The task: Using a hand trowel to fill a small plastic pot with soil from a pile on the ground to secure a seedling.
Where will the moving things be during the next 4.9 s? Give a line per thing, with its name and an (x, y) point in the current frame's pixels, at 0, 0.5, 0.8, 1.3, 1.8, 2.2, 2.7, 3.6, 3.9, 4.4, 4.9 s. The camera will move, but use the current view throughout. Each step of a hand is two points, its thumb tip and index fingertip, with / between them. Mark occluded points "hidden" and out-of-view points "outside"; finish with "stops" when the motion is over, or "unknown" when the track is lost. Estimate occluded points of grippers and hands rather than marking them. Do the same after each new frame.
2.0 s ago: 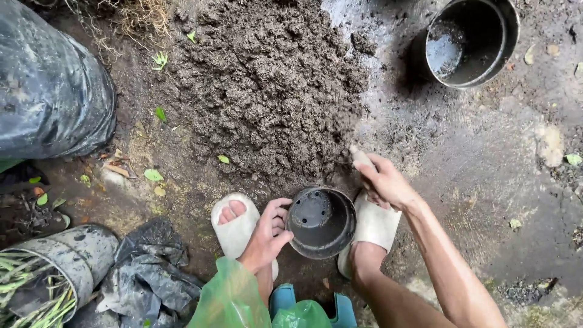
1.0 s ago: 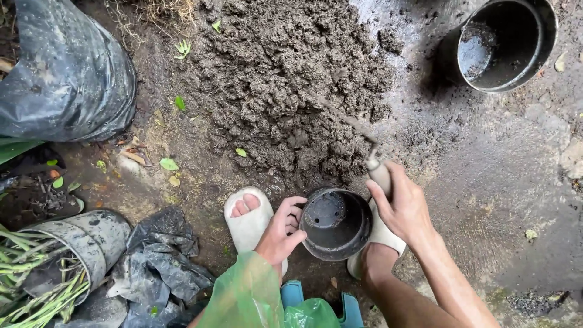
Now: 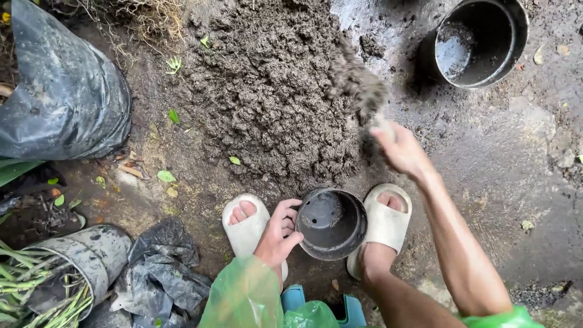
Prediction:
metal hand trowel with pale handle: (372, 106) (345, 123) (345, 121) (348, 140) (354, 158) (354, 167) (376, 174) (370, 126) (310, 101) (339, 121) (356, 163)
right hand: (374, 132)/(376, 132) (364, 162)/(372, 155) (352, 164)/(365, 146) (363, 176)/(374, 167) (373, 192)/(379, 180) (371, 199)/(381, 191) (390, 190)/(400, 192) (384, 159)/(390, 174) (339, 134)/(343, 127) (347, 163)/(359, 151) (371, 193)/(379, 185)

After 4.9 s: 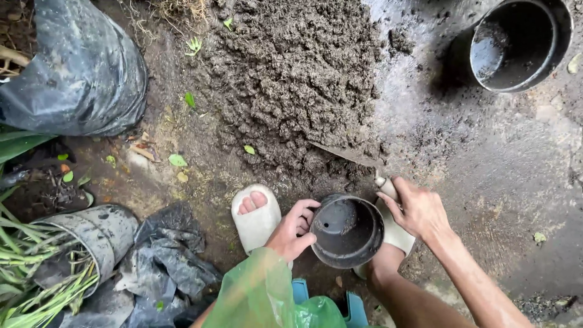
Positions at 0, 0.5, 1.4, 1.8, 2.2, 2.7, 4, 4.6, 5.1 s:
metal hand trowel with pale handle: (372, 165) (370, 168) (438, 111) (366, 128) (384, 118) (364, 116) (365, 140) (359, 144) (360, 157)
right hand: (384, 197)/(393, 189) (380, 201)/(392, 193) (429, 145)/(424, 161) (374, 152)/(372, 152) (388, 166)/(387, 165) (370, 158)/(378, 134) (370, 188)/(383, 177) (374, 193)/(383, 179) (376, 200)/(384, 188)

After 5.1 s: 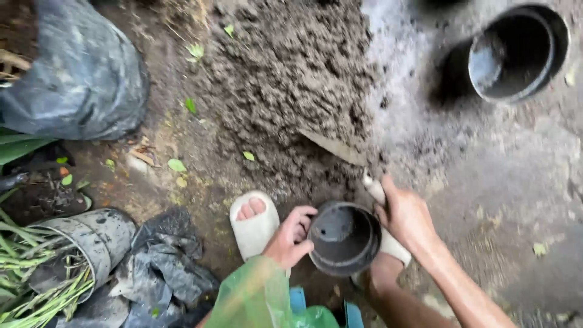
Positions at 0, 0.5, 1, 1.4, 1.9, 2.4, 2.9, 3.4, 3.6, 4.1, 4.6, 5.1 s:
metal hand trowel with pale handle: (359, 162) (359, 160) (368, 143) (367, 140) (375, 137) stops
right hand: (376, 205)/(384, 193) (385, 205)/(387, 191) (391, 197)/(398, 184) (392, 190)/(397, 175) (393, 169)/(399, 153) (427, 183)/(428, 167) (419, 182)/(414, 174) (411, 195)/(411, 184) (421, 191)/(425, 176) (411, 185)/(432, 206) (412, 177)/(413, 181) (394, 178)/(399, 157)

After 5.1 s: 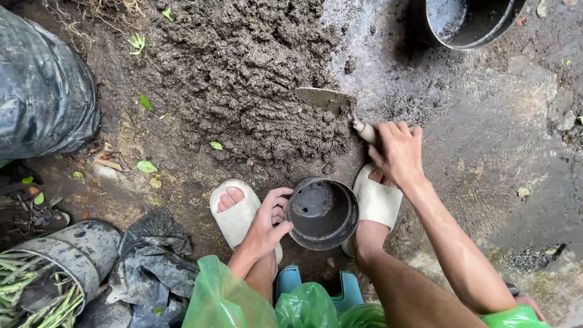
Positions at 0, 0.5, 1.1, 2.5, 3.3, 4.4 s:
metal hand trowel with pale handle: (350, 109) (402, 84) (398, 72) (392, 88) (389, 77) (345, 100)
right hand: (372, 152)/(374, 129) (389, 125)/(402, 109) (394, 118)/(404, 111) (385, 118)/(400, 117) (379, 119)/(394, 118) (355, 116)/(351, 129)

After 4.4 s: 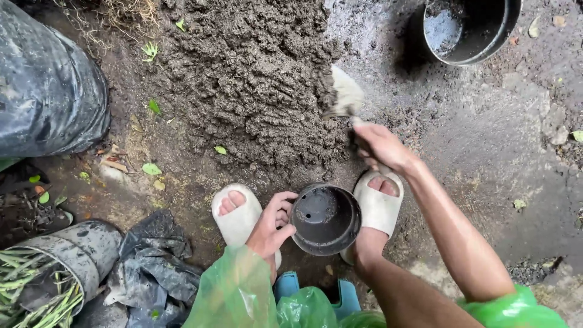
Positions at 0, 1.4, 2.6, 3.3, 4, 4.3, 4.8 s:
metal hand trowel with pale handle: (351, 109) (316, 100) (361, 80) (302, 90) (415, 155) (337, 131) (375, 131)
right hand: (360, 125)/(356, 138) (331, 137)/(337, 139) (384, 135)/(387, 101) (339, 127)/(329, 111) (439, 182)/(436, 173) (364, 157)/(357, 145) (409, 163)/(398, 144)

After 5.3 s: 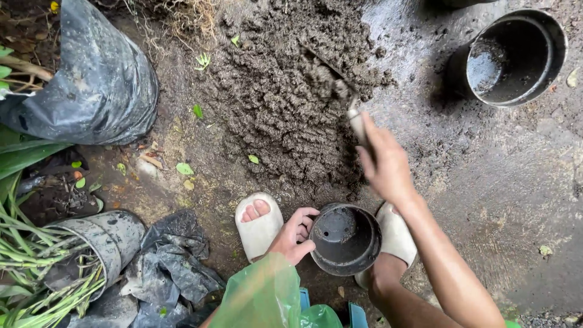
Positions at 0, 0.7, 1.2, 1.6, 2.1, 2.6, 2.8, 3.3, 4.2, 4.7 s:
metal hand trowel with pale handle: (349, 91) (386, 110) (370, 125) (357, 101) (427, 113) (393, 146) (419, 111) (398, 147) (395, 114) (439, 99)
right hand: (365, 148)/(366, 110) (389, 173)/(399, 133) (379, 183)/(386, 165) (369, 157)/(375, 144) (416, 177)/(431, 164) (405, 198)/(414, 180) (405, 176)/(417, 161) (423, 192)/(428, 183) (404, 173)/(413, 160) (441, 150)/(453, 141)

